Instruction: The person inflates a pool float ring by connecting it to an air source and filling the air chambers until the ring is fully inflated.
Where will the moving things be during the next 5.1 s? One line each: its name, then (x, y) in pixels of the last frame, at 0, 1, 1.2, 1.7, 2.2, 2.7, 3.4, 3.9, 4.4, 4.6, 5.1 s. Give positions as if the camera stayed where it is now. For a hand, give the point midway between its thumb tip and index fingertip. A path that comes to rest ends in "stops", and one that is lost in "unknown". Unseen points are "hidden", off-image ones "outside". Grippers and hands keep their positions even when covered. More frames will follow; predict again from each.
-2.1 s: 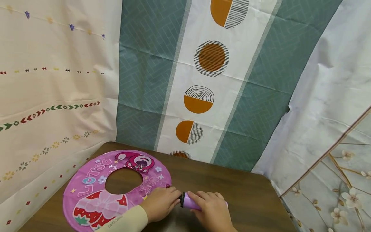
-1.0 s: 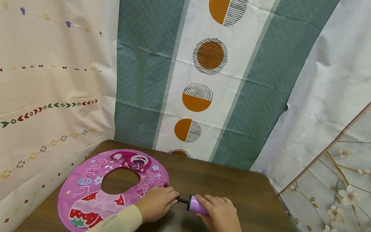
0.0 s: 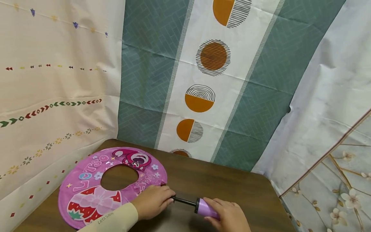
purple hand air pump: (203, 207) (195, 201) (194, 203) (215, 204) (196, 205) (197, 206) (206, 205) (193, 202) (202, 204) (214, 205) (197, 206)
left hand: (173, 200) (180, 200) (179, 202) (175, 196) (179, 201) (180, 204) (176, 200) (178, 202) (176, 199) (173, 196) (181, 205)
right hand: (202, 210) (188, 203) (191, 206) (217, 209) (191, 205) (192, 208) (206, 208) (186, 204) (201, 206) (213, 208) (192, 208)

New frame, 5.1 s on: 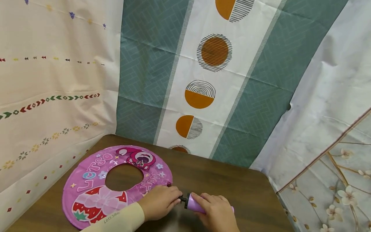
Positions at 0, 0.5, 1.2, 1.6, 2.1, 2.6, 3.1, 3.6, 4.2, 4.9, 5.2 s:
pink inflatable swim ring: (114, 193) (112, 190) (111, 191) (114, 192) (112, 188) (114, 192) (115, 190) (113, 187) (115, 192) (110, 186) (107, 186)
purple hand air pump: (196, 203) (192, 202) (205, 203) (193, 201) (203, 203) (201, 205) (190, 203) (212, 206) (194, 202) (205, 204) (206, 207)
left hand: (180, 201) (175, 199) (176, 198) (181, 200) (174, 196) (178, 201) (178, 200) (174, 197) (179, 201) (170, 196) (167, 197)
right hand: (192, 205) (187, 203) (205, 205) (187, 202) (200, 205) (199, 207) (185, 203) (211, 208) (188, 203) (203, 206) (204, 211)

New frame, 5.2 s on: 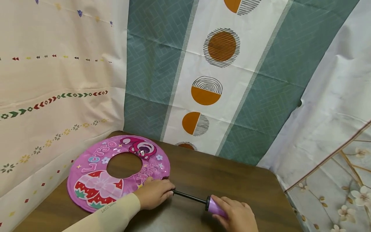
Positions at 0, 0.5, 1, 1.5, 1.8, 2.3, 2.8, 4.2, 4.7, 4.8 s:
pink inflatable swim ring: (115, 180) (122, 183) (121, 182) (122, 184) (122, 185) (122, 184) (121, 184) (124, 182) (123, 183) (123, 186)
purple hand air pump: (212, 204) (197, 194) (208, 198) (207, 199) (197, 197) (207, 200) (211, 201) (216, 198) (194, 197) (195, 199)
left hand: (173, 193) (183, 192) (180, 191) (182, 192) (183, 195) (181, 194) (180, 194) (183, 190) (181, 195) (182, 198)
right hand: (209, 207) (190, 195) (207, 201) (207, 202) (194, 198) (205, 203) (211, 204) (214, 201) (189, 199) (189, 201)

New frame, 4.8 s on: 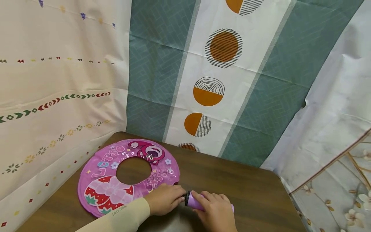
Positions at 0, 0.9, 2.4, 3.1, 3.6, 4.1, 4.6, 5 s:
purple hand air pump: (197, 201) (207, 199) (205, 198) (201, 200) (220, 202) (199, 202) (211, 203) (221, 203)
left hand: (183, 199) (186, 191) (185, 193) (183, 195) (178, 192) (187, 200) (184, 196) (182, 193)
right hand: (191, 202) (206, 200) (205, 201) (199, 202) (222, 207) (195, 204) (210, 206) (221, 207)

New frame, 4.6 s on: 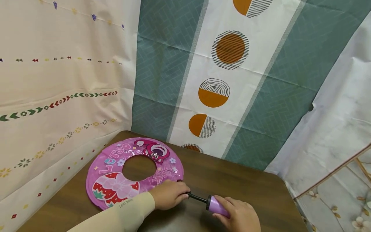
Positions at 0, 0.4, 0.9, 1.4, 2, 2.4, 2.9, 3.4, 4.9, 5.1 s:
purple hand air pump: (214, 204) (224, 205) (203, 202) (210, 206) (211, 205) (201, 200) (213, 204) (213, 204) (208, 200) (203, 199)
right hand: (213, 207) (224, 209) (197, 204) (210, 208) (211, 208) (197, 202) (212, 208) (211, 206) (206, 201) (199, 199)

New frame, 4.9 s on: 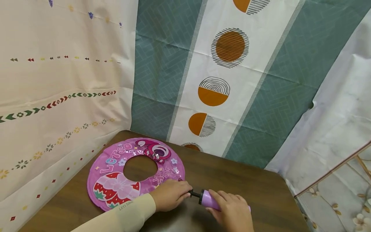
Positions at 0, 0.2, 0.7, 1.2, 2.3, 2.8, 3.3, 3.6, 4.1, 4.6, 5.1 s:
purple hand air pump: (209, 199) (204, 198) (212, 202) (221, 202) (223, 205) (210, 199) (209, 202) (221, 205) (209, 199) (203, 205) (224, 200)
left hand: (190, 195) (191, 195) (190, 195) (189, 191) (184, 192) (193, 196) (190, 197) (185, 193) (192, 195) (186, 200) (182, 191)
right hand: (207, 201) (200, 199) (213, 206) (221, 205) (223, 207) (204, 200) (204, 203) (220, 207) (204, 200) (198, 206) (220, 203)

